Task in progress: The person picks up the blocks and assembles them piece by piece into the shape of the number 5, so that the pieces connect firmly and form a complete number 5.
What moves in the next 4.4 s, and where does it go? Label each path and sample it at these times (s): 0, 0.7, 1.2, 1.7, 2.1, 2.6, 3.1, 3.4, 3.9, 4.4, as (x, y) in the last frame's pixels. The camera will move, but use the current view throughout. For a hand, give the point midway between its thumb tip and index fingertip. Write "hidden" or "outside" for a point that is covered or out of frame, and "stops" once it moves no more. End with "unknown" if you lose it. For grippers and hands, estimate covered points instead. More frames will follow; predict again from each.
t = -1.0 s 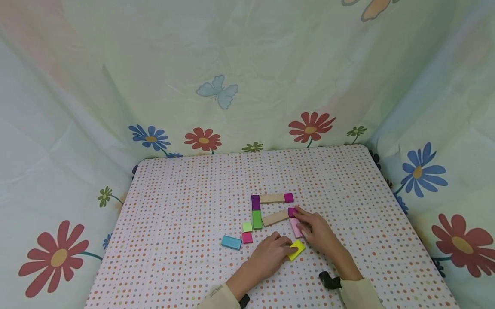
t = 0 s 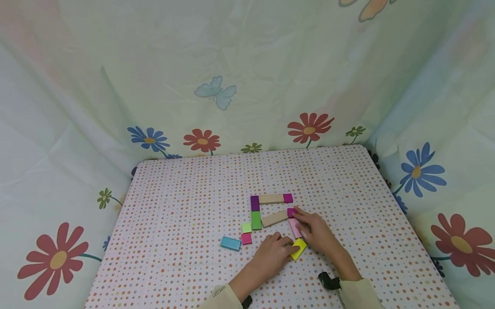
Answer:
blue rectangular block: (230, 244) (230, 244) (231, 244) (229, 244) (241, 244) (264, 262) (263, 260) (268, 260) (277, 261) (281, 261)
left hand: (308, 253) (282, 246) (248, 245) (241, 243) (251, 243) (276, 260) (266, 258) (271, 258) (280, 259) (284, 258)

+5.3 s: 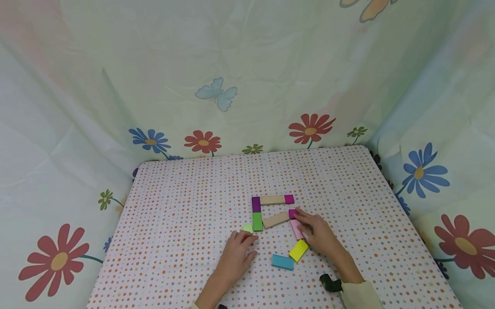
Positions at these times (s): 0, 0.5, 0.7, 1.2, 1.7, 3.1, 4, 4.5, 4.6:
hot pink cube block: (247, 240) (247, 240) (247, 240) (249, 248) (258, 254) (266, 258) stops
light green cube block: (247, 228) (247, 228) (247, 228) (247, 228) (247, 228) (248, 229) (246, 231) (247, 240) (248, 242)
left hand: (268, 244) (257, 240) (256, 240) (258, 247) (268, 254) (257, 229) (255, 232) (256, 241) (257, 243)

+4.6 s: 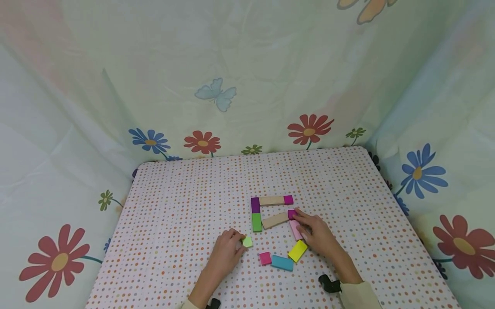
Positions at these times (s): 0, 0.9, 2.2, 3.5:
light green cube block: (247, 242) (253, 248) stops
left hand: (256, 243) (262, 251) (263, 256) (253, 245)

